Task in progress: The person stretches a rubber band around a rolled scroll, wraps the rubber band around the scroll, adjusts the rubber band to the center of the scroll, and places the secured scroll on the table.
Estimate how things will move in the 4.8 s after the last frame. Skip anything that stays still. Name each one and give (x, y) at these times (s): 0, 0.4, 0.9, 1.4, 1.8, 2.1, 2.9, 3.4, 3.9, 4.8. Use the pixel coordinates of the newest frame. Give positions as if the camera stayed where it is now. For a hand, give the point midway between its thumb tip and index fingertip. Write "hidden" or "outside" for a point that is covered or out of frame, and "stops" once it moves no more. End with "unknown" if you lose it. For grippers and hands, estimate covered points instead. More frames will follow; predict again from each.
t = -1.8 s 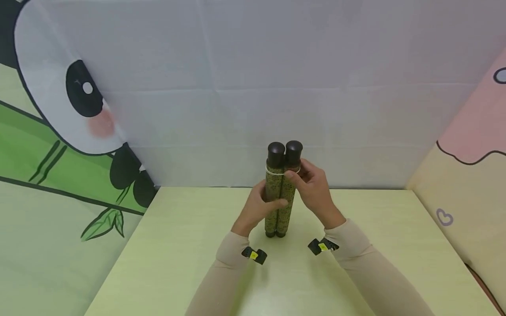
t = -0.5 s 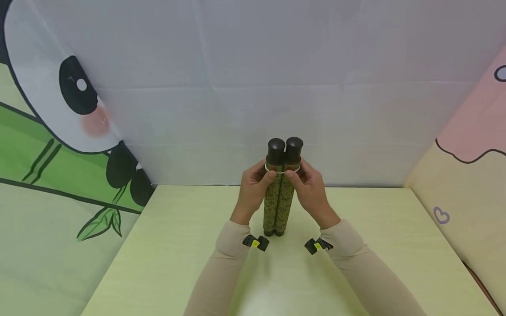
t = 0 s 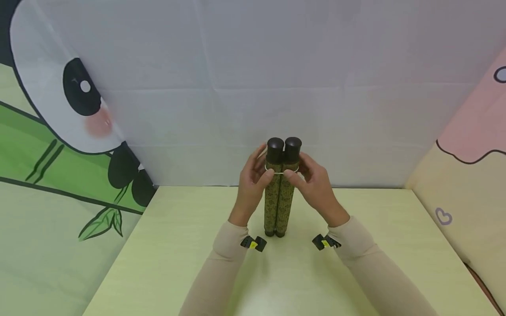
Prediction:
thin pale rubber band: (281, 173) (280, 171) (278, 171) (278, 172) (277, 170) (277, 171) (277, 175) (278, 179) stops
left hand: (263, 157) (271, 163) (269, 163) (269, 163) (269, 162) (269, 164) (268, 168) (269, 175) (266, 179) (267, 171)
right hand: (278, 162) (276, 161) (275, 161) (275, 163) (272, 160) (273, 162) (272, 164) (274, 170) (272, 177) (273, 172)

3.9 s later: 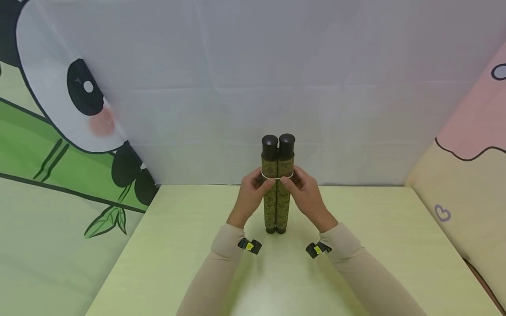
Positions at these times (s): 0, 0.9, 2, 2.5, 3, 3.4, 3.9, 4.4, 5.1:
green patterned double-roll scroll with dark ends: (277, 190) (278, 186) (277, 190) (277, 190) (276, 190) (276, 190) (278, 184) (281, 176) (283, 171)

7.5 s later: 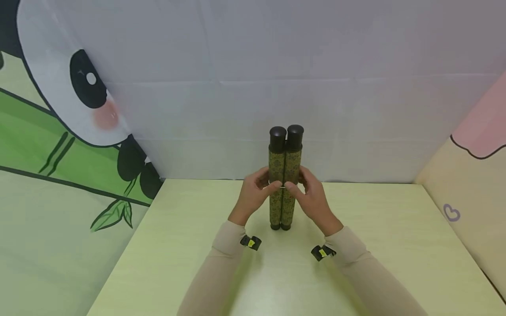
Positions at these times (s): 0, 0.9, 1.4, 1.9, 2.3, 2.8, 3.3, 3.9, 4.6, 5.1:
left hand: (274, 175) (275, 179) (276, 179) (276, 180) (275, 183) (275, 184) (272, 188) (272, 190) (277, 180) (278, 180)
right hand: (280, 174) (280, 178) (281, 177) (281, 177) (281, 181) (282, 182) (285, 184) (285, 189) (288, 193) (289, 195)

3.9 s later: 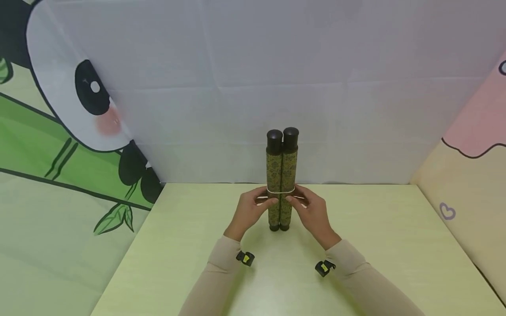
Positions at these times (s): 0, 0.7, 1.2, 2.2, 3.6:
green patterned double-roll scroll with dark ends: (281, 186) (280, 185) (279, 186) (284, 193) (282, 209)
thin pale rubber band: (281, 192) (280, 192) (279, 193) (280, 195) (286, 208)
left hand: (270, 192) (273, 183) (275, 182) (280, 192) (282, 211)
right hand: (282, 191) (285, 196) (286, 197) (344, 192) (344, 211)

